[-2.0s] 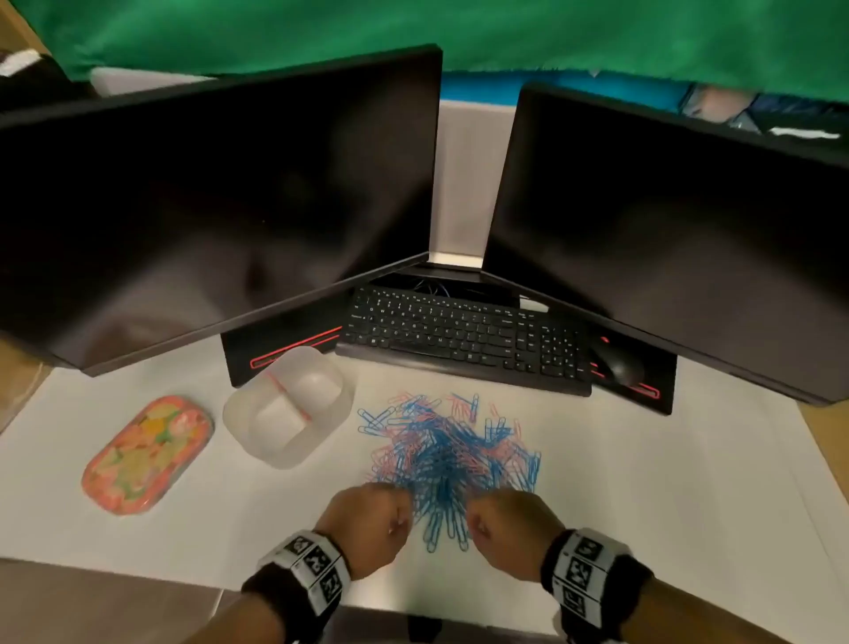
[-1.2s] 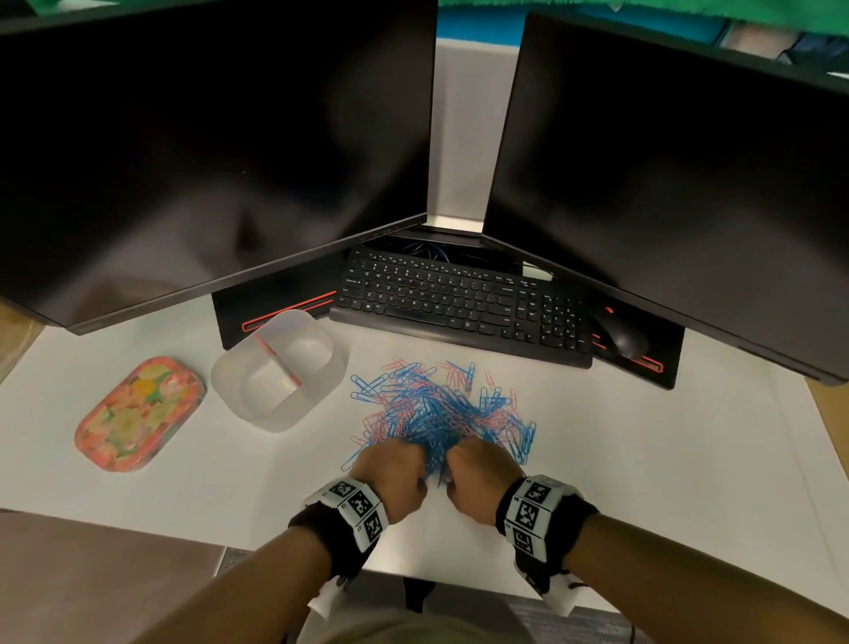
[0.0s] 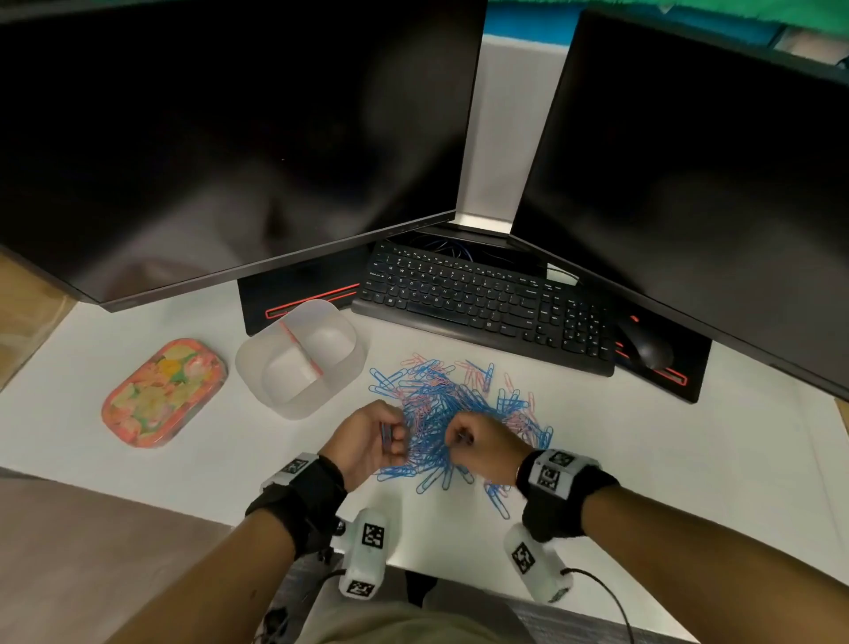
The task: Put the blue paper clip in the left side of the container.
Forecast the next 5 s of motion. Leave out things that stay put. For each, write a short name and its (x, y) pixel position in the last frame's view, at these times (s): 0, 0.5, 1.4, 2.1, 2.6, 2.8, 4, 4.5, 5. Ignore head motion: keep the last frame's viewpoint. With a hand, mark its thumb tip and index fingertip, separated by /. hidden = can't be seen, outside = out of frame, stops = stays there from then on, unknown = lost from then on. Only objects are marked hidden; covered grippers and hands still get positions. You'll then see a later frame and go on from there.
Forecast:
bunch of blue paper clips: (387, 436) hidden hidden (269, 372) (283, 382) hidden hidden hidden hidden
left hand: (396, 425)/(393, 424) (385, 467)/(384, 467) (378, 425)/(391, 425) (243, 359)/(261, 364) (272, 360)/(274, 350) (306, 353)/(317, 344) (413, 478)/(424, 476) (422, 470)/(442, 444) (449, 478)/(440, 475)
right hand: (456, 451)/(449, 448) (442, 446)/(444, 454) (436, 401)/(429, 403) (287, 354)/(275, 352) (318, 342)/(303, 333) (371, 359)/(353, 355) (499, 497)/(486, 495) (489, 479)/(466, 475) (479, 459)/(476, 459)

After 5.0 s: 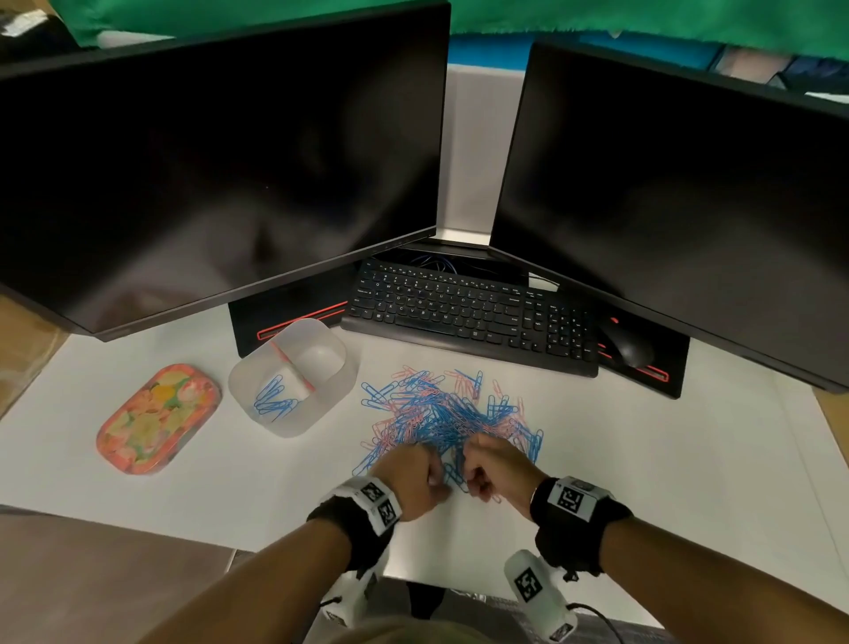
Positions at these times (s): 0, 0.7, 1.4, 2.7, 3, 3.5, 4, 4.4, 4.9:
left hand: (444, 486)/(434, 484) (405, 459)/(420, 447) (304, 366)/(320, 388) (358, 451)/(366, 448) (366, 458)/(369, 453) (353, 456)/(351, 456) (352, 447)/(364, 449) (372, 468)/(368, 466) (359, 467)/(360, 458)
right hand: (471, 465)/(468, 465) (456, 462)/(453, 456) (354, 379)/(342, 389) (433, 436)/(422, 442) (433, 475)/(425, 476) (439, 469)/(420, 467) (420, 456)/(412, 471) (396, 479)/(392, 469) (397, 464)/(399, 469)

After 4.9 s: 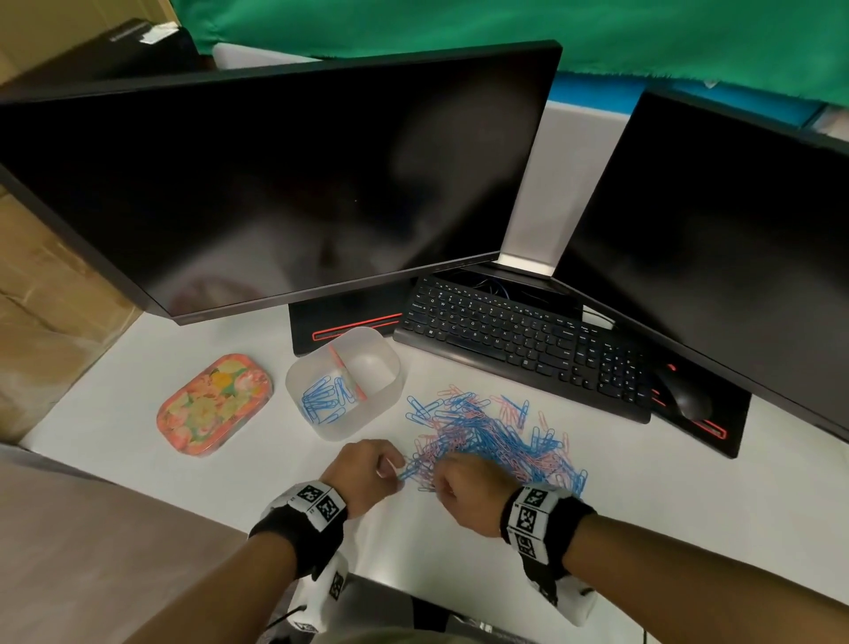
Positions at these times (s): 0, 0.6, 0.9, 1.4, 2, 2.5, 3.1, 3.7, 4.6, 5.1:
bunch of blue paper clips: (402, 470) (332, 405) (329, 393) hidden hidden hidden hidden hidden hidden hidden
left hand: (401, 481)/(404, 472) (331, 387)/(347, 387) (313, 385)/(324, 382) (319, 372)/(326, 363) (448, 458)/(462, 461) (467, 458)/(475, 456) (426, 443)/(450, 413) (440, 420)/(443, 422) (429, 407)/(434, 404) (424, 418)/(442, 410)
right hand: (440, 484)/(441, 489) (372, 406)/(357, 398) (336, 381)/(329, 387) (378, 382)/(366, 376) (525, 455)/(509, 458) (532, 489)/(528, 486) (486, 445)/(483, 441) (483, 440)/(483, 435) (508, 443)/(485, 427) (508, 422)/(485, 422)

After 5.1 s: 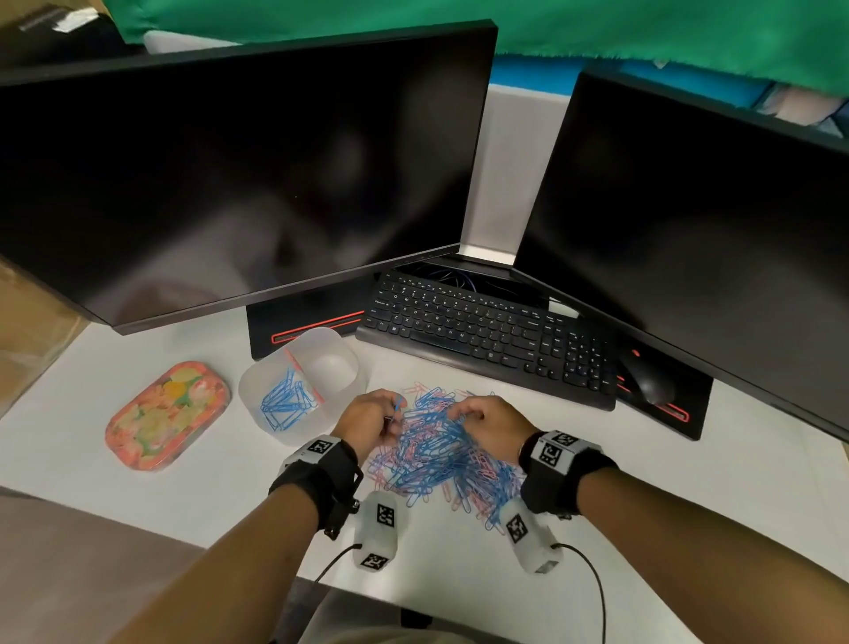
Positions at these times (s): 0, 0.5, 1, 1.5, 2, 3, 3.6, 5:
bunch of blue paper clips: (395, 409) (392, 408) (389, 407) (386, 406) (274, 395) hidden hidden hidden
left hand: (386, 418)/(403, 409) (436, 438)/(443, 452) (428, 456)/(437, 459) (410, 408)/(418, 409) (269, 373)/(278, 374) (318, 388)/(329, 390) (371, 484)/(371, 483) (416, 476)/(421, 476)
right hand: (471, 418)/(449, 419) (467, 424)/(466, 434) (466, 455)/(464, 459) (460, 418)/(456, 414) (313, 388)/(300, 386) (416, 402)/(399, 405) (420, 481)/(417, 480) (464, 449)/(452, 453)

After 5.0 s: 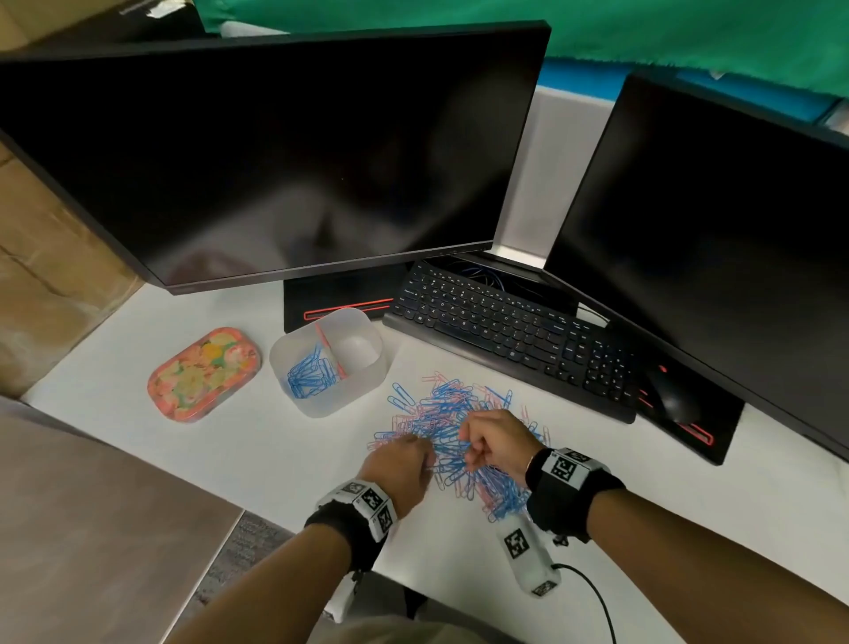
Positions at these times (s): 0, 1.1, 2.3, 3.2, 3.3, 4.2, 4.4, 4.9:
bunch of blue paper clips: hidden (390, 435) (436, 430) hidden hidden hidden hidden hidden
bunch of blue paper clips: hidden hidden (510, 415) (352, 369) hidden hidden hidden hidden
left hand: (426, 460)/(431, 461) (399, 413)/(401, 423) (454, 443)/(462, 430) (296, 367)/(309, 359) (284, 361)/(300, 342) (401, 454)/(403, 455) (407, 454)/(409, 450) (409, 456)/(407, 455)
right hand: (476, 440)/(464, 441) (462, 448)/(459, 459) (498, 389)/(494, 389) (340, 365)/(322, 359) (330, 352)/(317, 351) (482, 438)/(468, 442) (485, 460)/(470, 464) (507, 459)/(499, 460)

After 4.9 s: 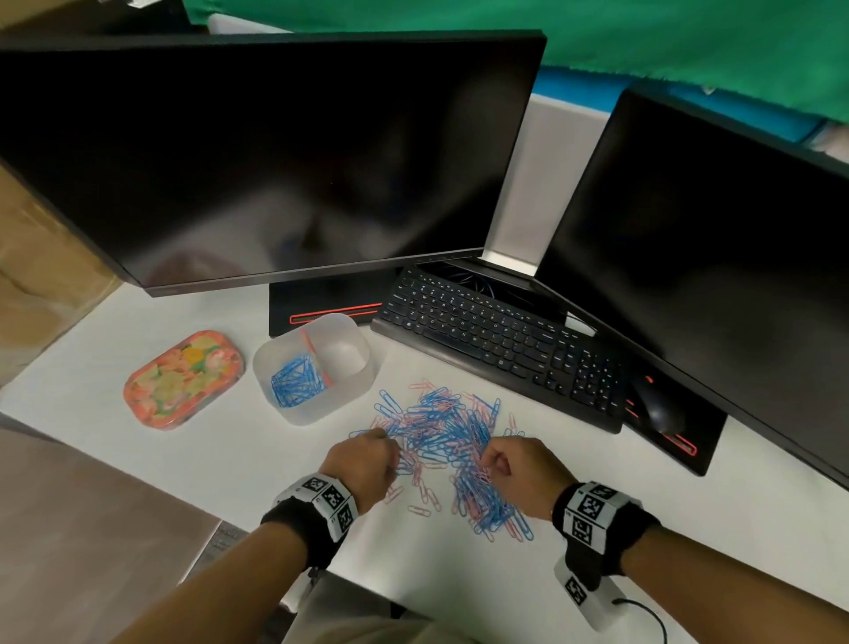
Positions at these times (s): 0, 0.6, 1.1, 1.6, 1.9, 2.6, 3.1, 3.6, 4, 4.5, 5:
bunch of blue paper clips: hidden hidden hidden hidden hidden (394, 444) (407, 440) (291, 381) hidden hidden hidden
bunch of blue paper clips: hidden hidden hidden hidden hidden hidden (480, 430) (335, 360) hidden hidden hidden
left hand: (395, 466)/(393, 464) (387, 459)/(390, 464) (381, 443)/(391, 449) (388, 461)/(388, 463) (387, 457)/(399, 452) (404, 436)/(404, 441) (420, 409)/(422, 433) (296, 363)/(304, 354) (311, 355)/(319, 348) (438, 463)/(453, 467) (457, 470)/(465, 474)
right hand: (494, 469)/(485, 471) (511, 475)/(502, 473) (505, 483)/(491, 485) (499, 495)/(498, 505) (503, 519)/(498, 514) (493, 489)/(497, 494) (484, 435)/(479, 426) (347, 380)/(337, 372) (385, 373)/(364, 373) (531, 502)/(528, 513) (514, 503)/(510, 504)

